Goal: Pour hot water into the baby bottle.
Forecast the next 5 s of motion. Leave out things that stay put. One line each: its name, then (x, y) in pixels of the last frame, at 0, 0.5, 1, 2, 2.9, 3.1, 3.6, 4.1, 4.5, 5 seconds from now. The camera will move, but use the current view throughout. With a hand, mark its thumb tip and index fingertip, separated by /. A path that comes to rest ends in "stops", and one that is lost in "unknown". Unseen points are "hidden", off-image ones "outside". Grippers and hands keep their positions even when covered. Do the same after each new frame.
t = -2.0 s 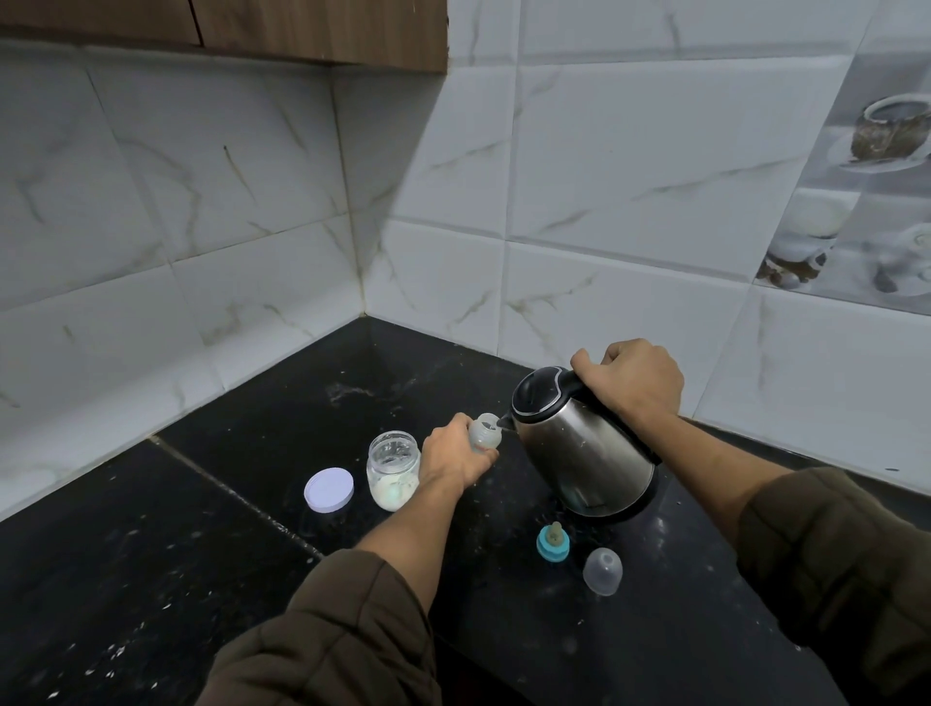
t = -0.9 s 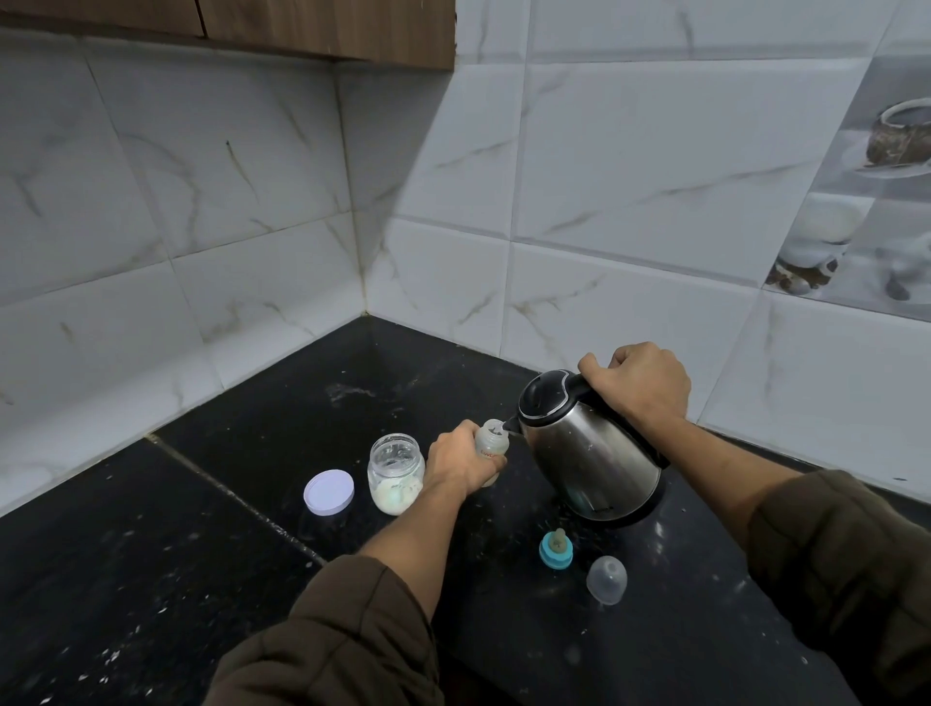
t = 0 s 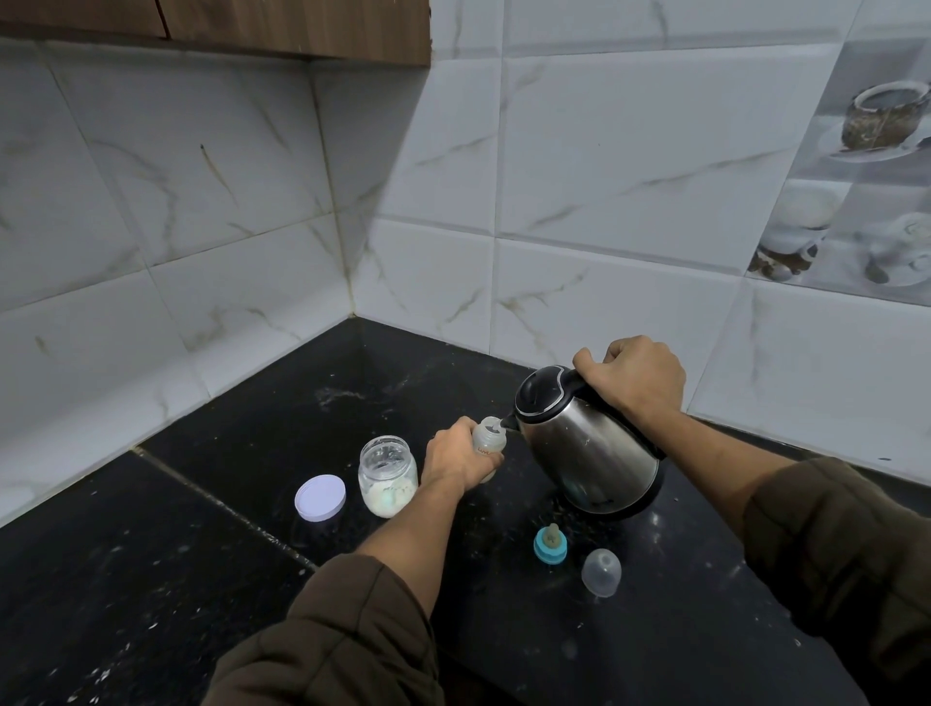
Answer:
stainless steel electric kettle: (588, 444) (591, 444) (595, 442) (594, 436) (596, 438) stops
clear baby bottle: (486, 447) (488, 448) (492, 447) (495, 444) (496, 445) (496, 444) (509, 431) (521, 436) (512, 439) (485, 438)
left hand: (501, 457)/(478, 434) (502, 457)/(479, 433) (508, 457)/(484, 434) (509, 454)/(486, 432) (510, 455)/(487, 432) (510, 454)/(487, 431) (524, 436)/(501, 418) (533, 443)/(509, 421) (527, 445)/(500, 424) (499, 443)/(472, 425)
right hand: (586, 353)/(610, 385) (588, 355)/(615, 387) (594, 351)/(615, 383) (592, 349)/(615, 380) (592, 350)/(617, 381) (595, 349)/(617, 380) (630, 363)/(646, 396) (656, 382)/(675, 407) (652, 374)/(659, 400) (525, 369)/(523, 367)

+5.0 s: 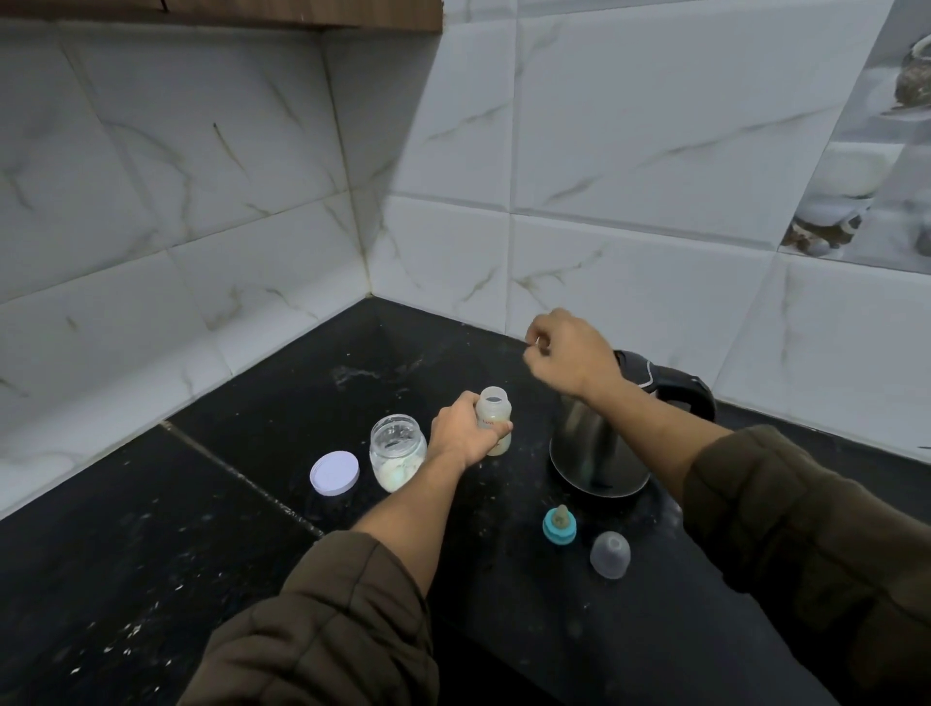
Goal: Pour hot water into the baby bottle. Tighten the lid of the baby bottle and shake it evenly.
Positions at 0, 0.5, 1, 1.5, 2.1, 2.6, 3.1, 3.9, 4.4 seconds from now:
clear baby bottle: (495, 421) (490, 451) (493, 464) (492, 467) (488, 470) stops
blue screw ring with nipple: (560, 525) (557, 529) (547, 519) (495, 424) (486, 442) stops
left hand: (508, 425)/(482, 407) (506, 457)/(480, 437) (509, 470)/(483, 450) (506, 475)/(482, 452) (498, 475)/(481, 458) stops
right hand: (535, 351)/(532, 349) (564, 525)/(547, 497) (562, 531)/(545, 505) (491, 440)/(492, 413) (486, 452)/(481, 433) (465, 447)/(508, 437) (477, 450)/(500, 432) (490, 463)/(482, 432) (476, 455)/(485, 422)

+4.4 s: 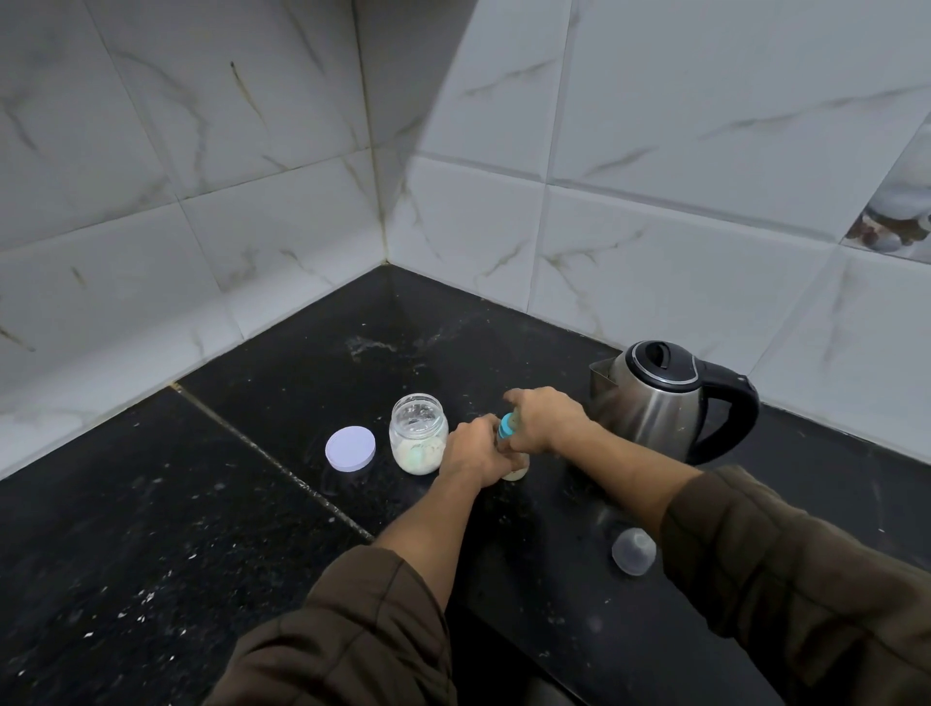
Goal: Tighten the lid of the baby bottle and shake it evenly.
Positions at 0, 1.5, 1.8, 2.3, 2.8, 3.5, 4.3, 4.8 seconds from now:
clear dome bottle cap: (633, 552) (633, 552) (633, 552) (635, 553) (570, 436) (512, 415) (515, 419) (512, 388)
left hand: (523, 461)/(503, 443) (527, 458)/(500, 436) (527, 466)/(499, 435) (538, 465)/(499, 420) (528, 460)/(500, 415) (525, 452)/(506, 429) (526, 454)/(509, 440) (527, 427)/(507, 412)
right hand: (503, 439)/(511, 405) (512, 445)/(521, 404) (581, 480)/(576, 459) (627, 562)/(630, 518) (551, 430)/(570, 417) (505, 417)/(510, 400) (502, 429)/(505, 408) (513, 457)/(535, 354)

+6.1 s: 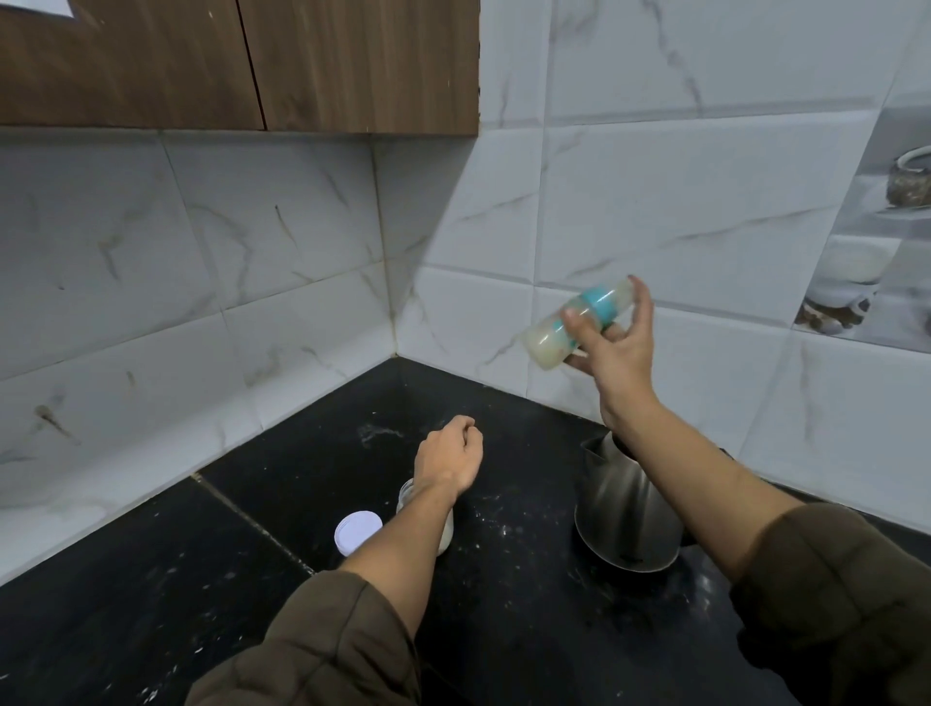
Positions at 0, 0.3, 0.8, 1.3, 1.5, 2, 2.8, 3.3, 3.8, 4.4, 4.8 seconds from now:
clear baby bottle: (559, 336) (527, 396) (537, 362) (550, 328) (514, 389) (519, 383) (530, 343) (512, 351) (510, 361) (508, 368) (515, 389)
blue screw ring with nipple: (599, 306) (542, 347) (561, 316) (592, 300) (527, 335) (536, 329) (563, 305) (541, 305) (534, 311) (528, 314) (526, 334)
clear dome bottle cap: (620, 293) (550, 322) (575, 292) (614, 291) (533, 308) (543, 304) (580, 287) (557, 286) (545, 290) (537, 290) (531, 307)
right hand: (560, 321)/(617, 282) (525, 376)/(551, 305) (548, 328)/(591, 278) (560, 306)/(607, 278) (514, 363)/(534, 297) (525, 352)/(548, 291) (533, 327)/(565, 285) (521, 319)/(556, 277) (516, 335)/(541, 286) (523, 325)/(554, 273) (517, 361)/(534, 292)

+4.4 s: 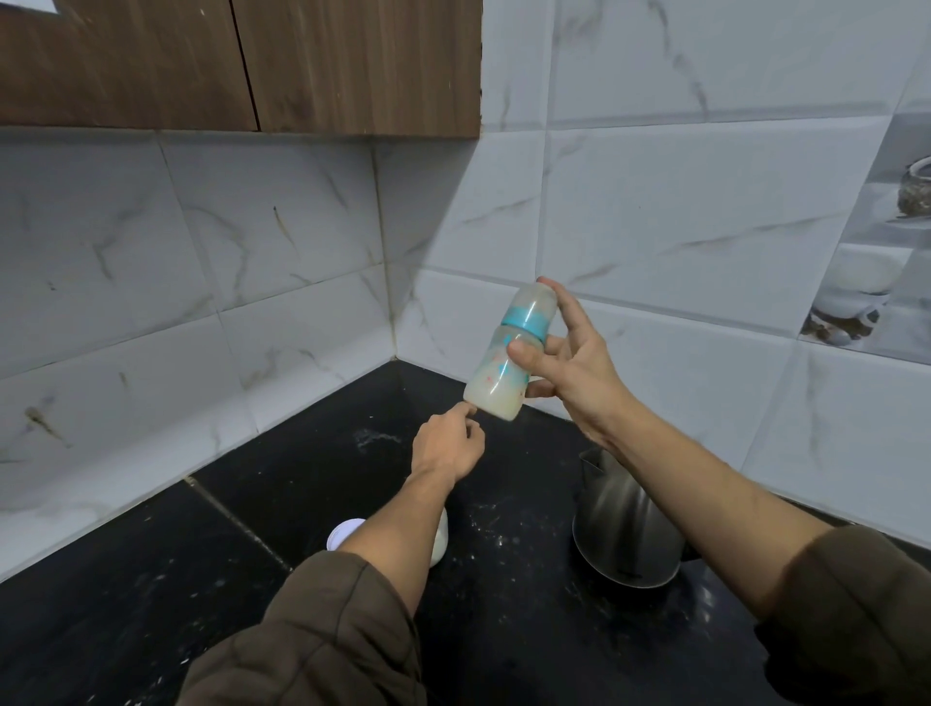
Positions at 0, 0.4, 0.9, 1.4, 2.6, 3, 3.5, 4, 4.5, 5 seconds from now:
clear baby bottle: (503, 378) (510, 401) (522, 423) (513, 430) (519, 387) (542, 362) (550, 354) (540, 377) (529, 391) (517, 399)
blue screw ring with nipple: (525, 323) (522, 344) (526, 368) (522, 378) (546, 347) (584, 334) (591, 316) (575, 332) (556, 341) (545, 346)
clear dome bottle cap: (534, 298) (528, 317) (527, 341) (525, 351) (559, 340) (602, 327) (612, 301) (594, 311) (571, 320) (558, 323)
right hand: (519, 336)/(552, 281) (513, 372)/(532, 301) (515, 401)/(525, 326) (515, 395)/(537, 324) (538, 351)/(528, 340) (560, 339)/(566, 323) (564, 330)/(612, 288) (545, 365)/(585, 302) (538, 357)/(579, 304) (528, 368)/(556, 314)

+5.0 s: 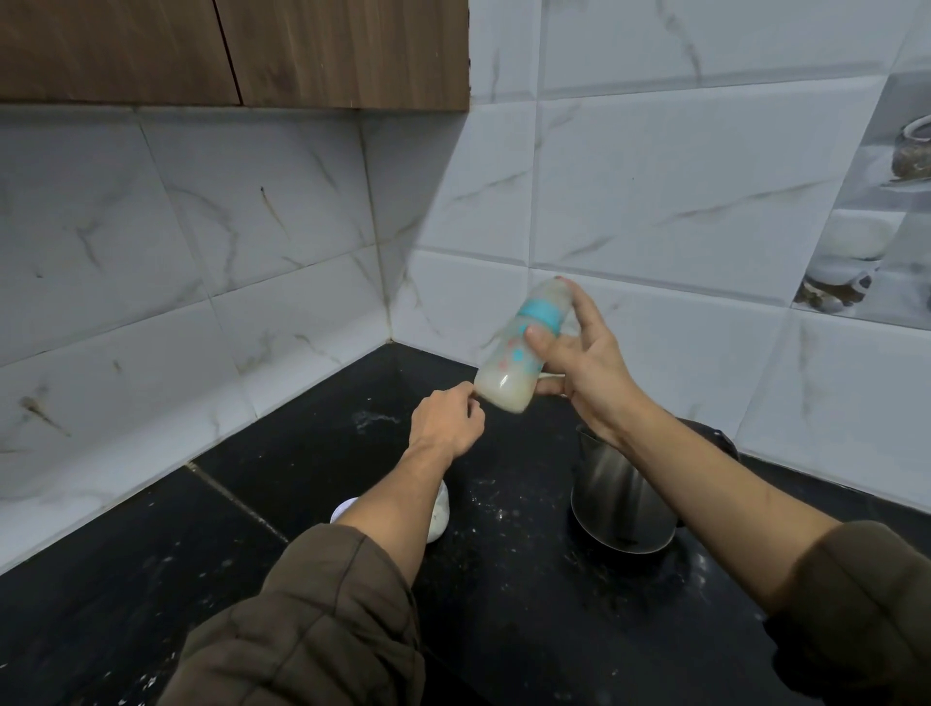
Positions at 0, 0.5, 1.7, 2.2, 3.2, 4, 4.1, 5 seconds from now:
clear baby bottle: (514, 371) (506, 388) (539, 371) (512, 436) (502, 467) (510, 446) (531, 389) (539, 387)
blue screw ring with nipple: (540, 317) (524, 332) (577, 345) (545, 401) (517, 422) (519, 397) (565, 351) (574, 350)
clear dome bottle cap: (553, 294) (532, 305) (598, 336) (560, 391) (522, 407) (524, 370) (584, 332) (593, 333)
left hand: (475, 406)/(473, 404) (478, 406)/(473, 406) (465, 414)/(467, 401) (466, 431)/(467, 419) (456, 430)/(457, 417) stops
right hand: (523, 340)/(551, 286) (507, 357)/(535, 290) (551, 348)/(592, 325) (515, 411)/(533, 394) (507, 418)/(515, 407) (512, 411)/(539, 342) (533, 373)/(582, 321) (530, 375)/(580, 322)

